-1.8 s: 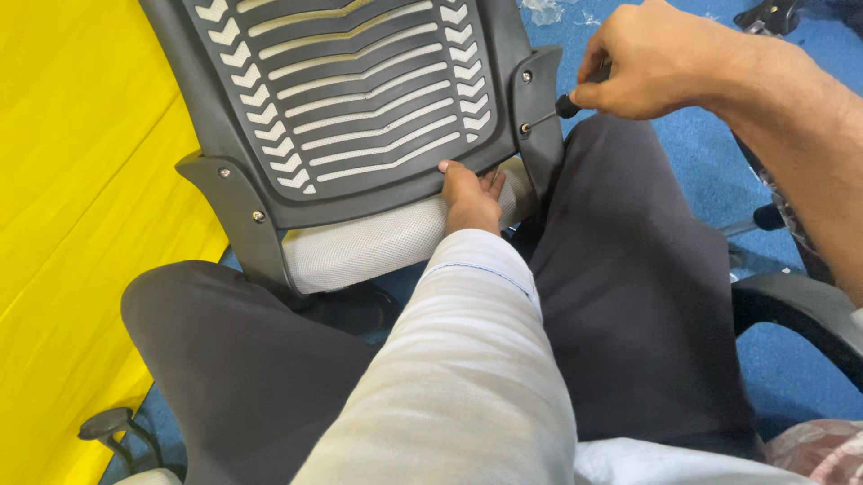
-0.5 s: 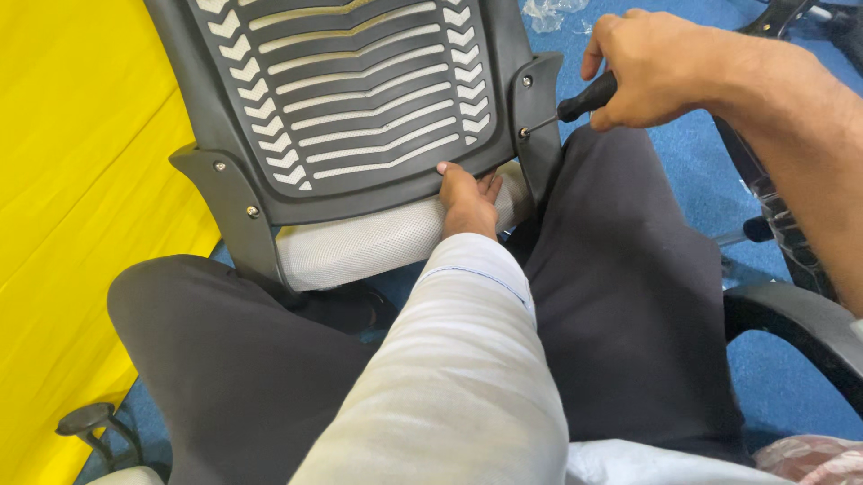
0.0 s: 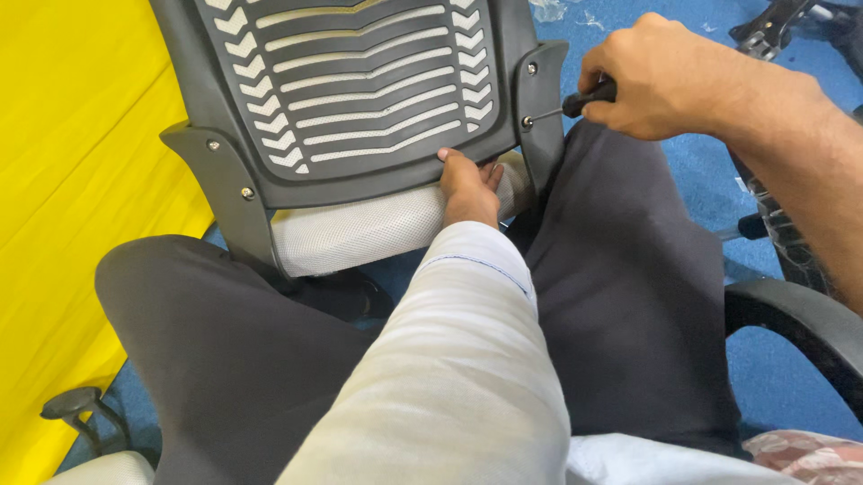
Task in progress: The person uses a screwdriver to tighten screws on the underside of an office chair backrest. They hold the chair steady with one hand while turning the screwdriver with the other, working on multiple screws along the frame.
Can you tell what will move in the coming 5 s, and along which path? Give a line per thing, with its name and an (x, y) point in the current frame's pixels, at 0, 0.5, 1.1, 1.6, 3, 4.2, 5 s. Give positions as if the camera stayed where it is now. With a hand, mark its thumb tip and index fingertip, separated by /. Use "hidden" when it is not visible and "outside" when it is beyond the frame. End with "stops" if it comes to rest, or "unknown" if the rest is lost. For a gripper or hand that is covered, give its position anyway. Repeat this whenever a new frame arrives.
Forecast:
black-handled screwdriver: (577, 104) (576, 107) (559, 99) (583, 92) (572, 95) (589, 97) (595, 96)
right hand: (593, 106)/(590, 84) (599, 118)/(594, 78) (569, 86)/(571, 78) (605, 94)/(596, 62) (589, 95)/(588, 65) (610, 107)/(610, 54) (613, 108)/(614, 50)

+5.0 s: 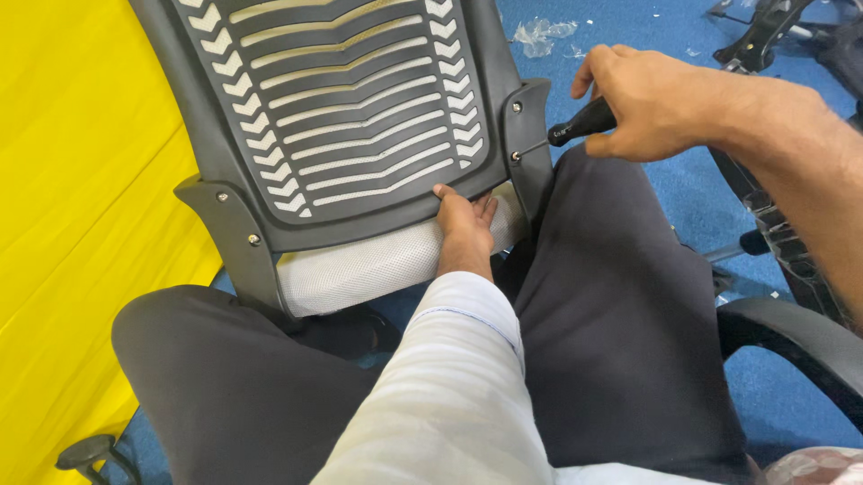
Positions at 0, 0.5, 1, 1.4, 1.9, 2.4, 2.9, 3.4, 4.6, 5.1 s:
black-handled screwdriver: (572, 129) (561, 126) (561, 125) (554, 132) (572, 130) (557, 128) (556, 125) (566, 143) (562, 132) (557, 135)
right hand: (589, 140)/(586, 86) (574, 128)/(570, 99) (577, 131)/(571, 87) (562, 135)/(563, 104) (583, 139)/(587, 88) (572, 131)/(566, 104) (567, 105)/(595, 113) (589, 149)/(582, 126) (596, 140)/(583, 105) (569, 136)/(560, 117)

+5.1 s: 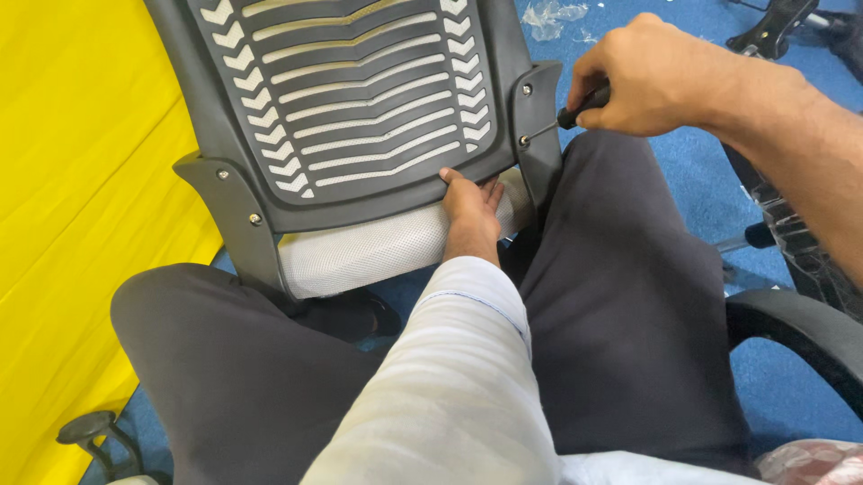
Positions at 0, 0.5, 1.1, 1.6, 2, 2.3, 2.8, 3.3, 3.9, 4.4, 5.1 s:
right hand: (585, 116)/(577, 97) (589, 122)/(593, 77) (592, 111)/(591, 89) (584, 113)/(579, 56) (592, 103)/(584, 72) (595, 106)/(588, 82) (592, 96)/(605, 79) (599, 101)/(594, 69) (588, 103)/(594, 81) (578, 105)/(591, 87) (597, 110)/(586, 86)

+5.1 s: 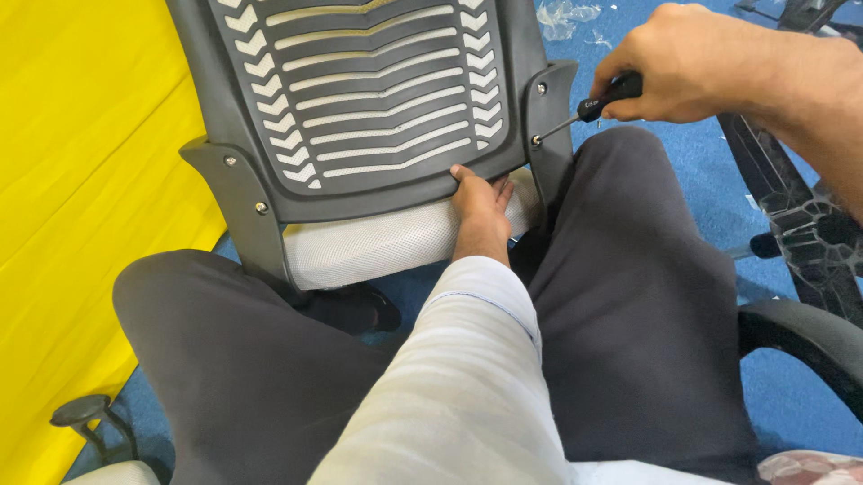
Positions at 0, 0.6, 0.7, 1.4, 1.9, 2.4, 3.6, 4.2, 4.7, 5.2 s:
black-handled screwdriver: (595, 106) (600, 113) (600, 111) (599, 109) (608, 115) (592, 110) (601, 107) (610, 117) (615, 107) (600, 106)
right hand: (613, 114)/(602, 89) (612, 100)/(619, 88) (618, 100)/(623, 90) (618, 110)/(607, 83) (635, 125)/(609, 102) (610, 107)/(612, 90) (623, 112)/(613, 86) (630, 120)/(630, 98) (657, 113)/(656, 70) (627, 110)/(616, 78)

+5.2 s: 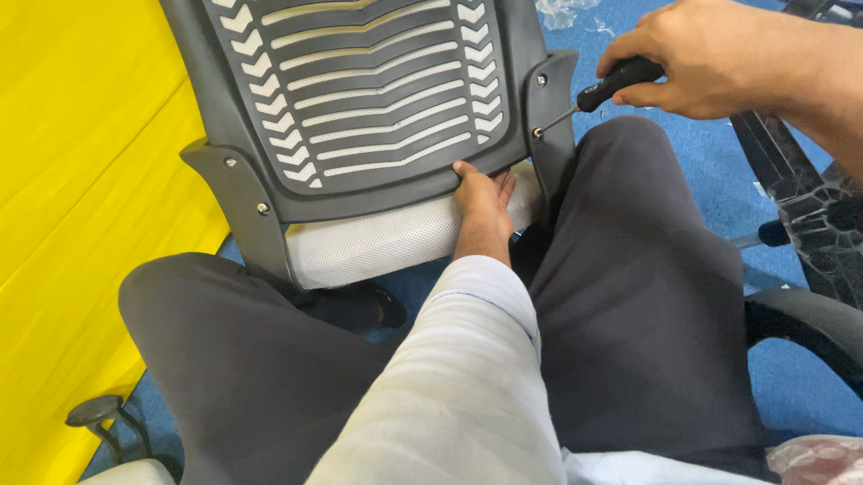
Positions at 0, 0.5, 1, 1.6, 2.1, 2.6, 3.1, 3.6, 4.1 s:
black-handled screwdriver: (597, 94) (593, 98) (595, 102) (595, 107) (594, 103) (586, 113) (593, 108) (592, 110) (594, 99)
right hand: (624, 97)/(613, 65) (612, 95)/(605, 70) (614, 111)/(615, 81) (618, 112)/(598, 88) (605, 109)/(601, 85) (599, 144)/(587, 88) (606, 115)/(601, 90) (601, 120)/(607, 91) (616, 106)/(606, 78)

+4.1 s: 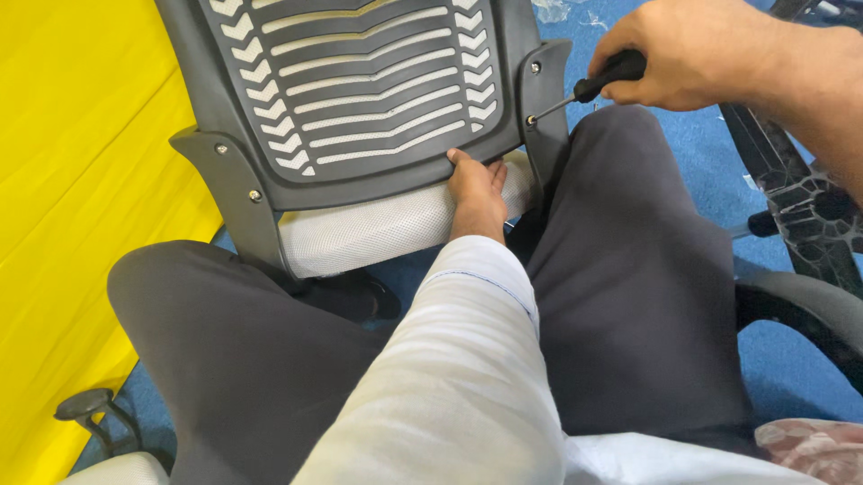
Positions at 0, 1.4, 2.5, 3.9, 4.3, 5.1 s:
black-handled screwdriver: (592, 88) (590, 93) (597, 95) (581, 92) (589, 93) (580, 104)
left hand: (449, 151)/(473, 163) (458, 139)/(483, 161) (462, 134)/(479, 160) (444, 142)/(461, 149) (450, 146)/(467, 147) (452, 147)/(467, 149)
right hand: (614, 95)/(605, 66) (606, 100)/(600, 72) (608, 95)/(620, 67) (599, 94)/(611, 74) (595, 86)/(639, 79) (590, 100)/(616, 69)

